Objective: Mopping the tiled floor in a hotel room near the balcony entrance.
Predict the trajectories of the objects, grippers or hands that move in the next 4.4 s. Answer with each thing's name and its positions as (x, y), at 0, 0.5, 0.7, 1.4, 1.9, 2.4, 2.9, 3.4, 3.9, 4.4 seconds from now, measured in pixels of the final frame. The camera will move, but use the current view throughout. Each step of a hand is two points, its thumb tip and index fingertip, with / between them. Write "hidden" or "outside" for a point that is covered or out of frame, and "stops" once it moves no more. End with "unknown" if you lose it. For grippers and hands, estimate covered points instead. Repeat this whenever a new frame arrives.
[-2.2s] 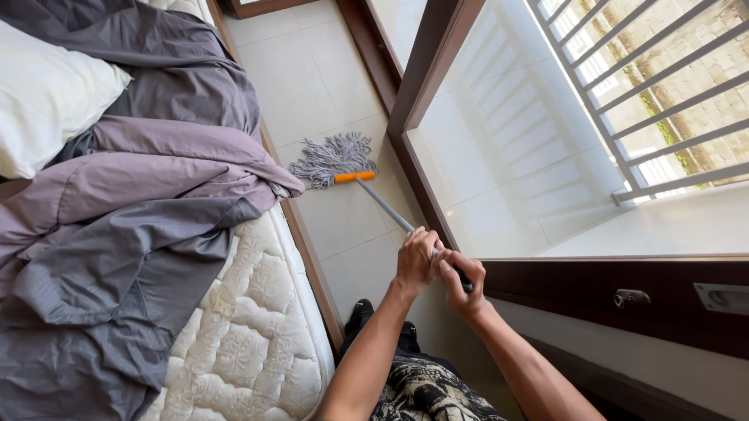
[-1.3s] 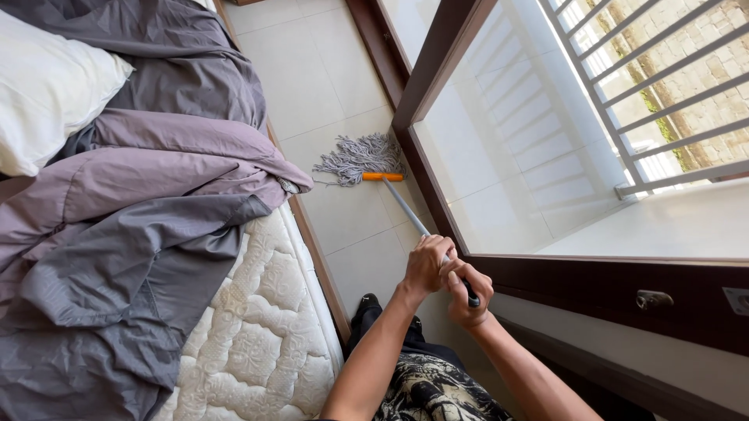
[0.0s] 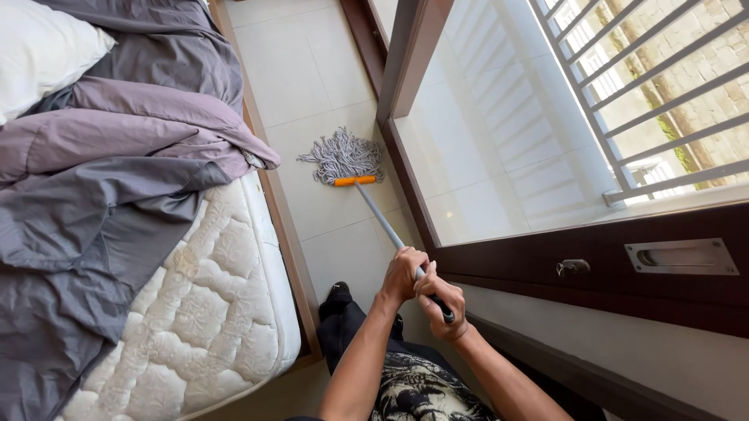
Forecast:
string mop with grey handle and orange clamp: (373, 207) (364, 227) (351, 222) (287, 202) (255, 201) (269, 192) (301, 174) (346, 144) (349, 111) (327, 50)
left hand: (434, 262)/(422, 272) (422, 272)/(412, 280) (405, 271)/(394, 280) (341, 249)/(332, 257) (310, 259)/(303, 266) (312, 253)/(309, 258) (345, 225)/(346, 224) (384, 203)/(384, 199) (385, 168)/(385, 163) (360, 120)/(358, 116)
right hand: (425, 294)/(425, 296) (412, 315)/(411, 313) (391, 317)/(389, 312) (315, 292)/(310, 286) (274, 304)/(277, 302) (272, 301)/(276, 303) (315, 256)/(315, 258) (367, 223)/(371, 227) (372, 182)/(375, 183) (336, 116)/(338, 117)

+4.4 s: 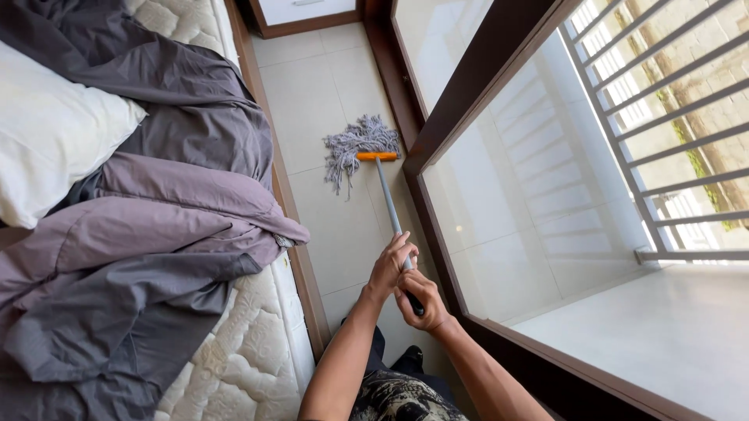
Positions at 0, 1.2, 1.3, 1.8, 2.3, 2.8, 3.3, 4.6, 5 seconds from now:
string mop with grey handle and orange clamp: (387, 194) (391, 209) (391, 209) (426, 281) (449, 348) (434, 326) (404, 285) (400, 305) (417, 320)
left hand: (415, 259)/(412, 253) (425, 277)/(413, 281) (426, 280)/(414, 283) (453, 329)/(442, 334) (476, 392)/(464, 398) (460, 385)/(453, 388) (447, 344)/(438, 348) (436, 362)/(423, 365) (453, 380)/(440, 385)
right hand: (402, 291)/(404, 294) (411, 324)/(412, 325) (414, 324)/(414, 324) (443, 393)/(445, 397) outside outside (453, 413)/(450, 405) outside outside

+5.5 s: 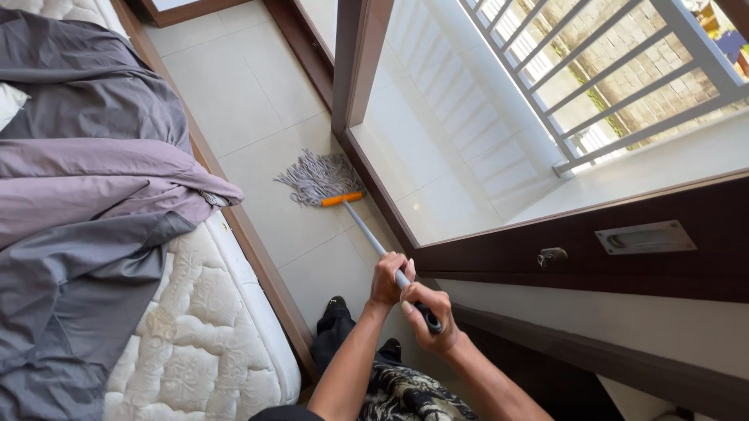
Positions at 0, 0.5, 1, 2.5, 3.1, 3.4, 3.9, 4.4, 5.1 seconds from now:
string mop with grey handle and orange clamp: (362, 225) (373, 221) (358, 207) (371, 281) (359, 304) (319, 326) (272, 292) (289, 294) (303, 312)
left hand: (411, 261)/(403, 271) (428, 263)/(420, 271) (426, 264)/(417, 268) (430, 304)/(422, 312) (420, 327)/(418, 335) (390, 355)/(383, 360) (332, 326)/(330, 321) (328, 327)/(331, 323) (339, 355)/(342, 351)
right hand: (408, 307)/(411, 308) (435, 303)/(435, 299) (448, 291)/(439, 283) (456, 364)/(439, 360) (444, 401)/(429, 392) outside (332, 402)/(321, 400) (302, 402)/(296, 400) outside

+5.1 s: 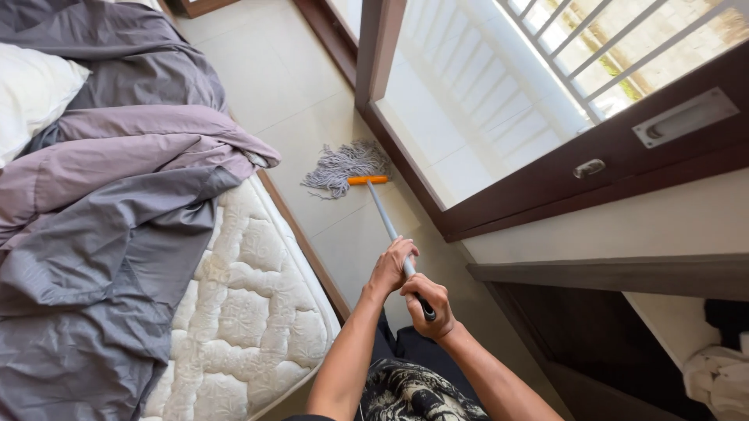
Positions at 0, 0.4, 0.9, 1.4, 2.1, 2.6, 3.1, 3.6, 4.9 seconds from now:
string mop with grey handle and orange clamp: (380, 209) (416, 236) (453, 243) (434, 202) (429, 177) (436, 166) (408, 208) (385, 212) (438, 212)
left hand: (410, 257)/(412, 254) (438, 279)/(440, 276) (482, 285)/(481, 286) (460, 255)/(463, 254) (473, 218)/(474, 218) (478, 217)/(481, 215) (461, 242)/(454, 245) (435, 256)/(430, 259) (484, 241)/(479, 240)
right hand: (413, 292)/(407, 292) (441, 321)/(436, 319) (509, 325)/(505, 325) (485, 296)/(483, 292) (499, 238)/(489, 236) (521, 236)/(509, 235) (498, 276)/(486, 271) (455, 300)/(445, 295) (534, 286)/(520, 281)

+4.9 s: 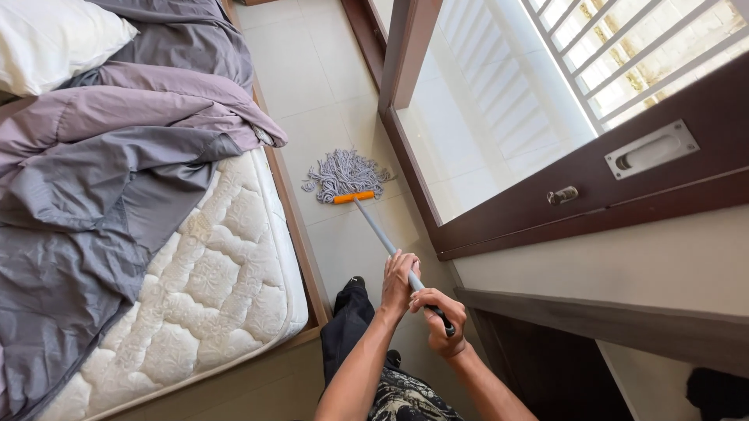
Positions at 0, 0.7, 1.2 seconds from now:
string mop with grey handle and orange clamp: (372, 225) (338, 136) (349, 115)
left hand: (417, 264)/(415, 262) (381, 191)/(381, 192) (393, 176)/(385, 181)
right hand: (430, 315)/(419, 307) (384, 220)/(377, 221) (387, 193)/(380, 191)

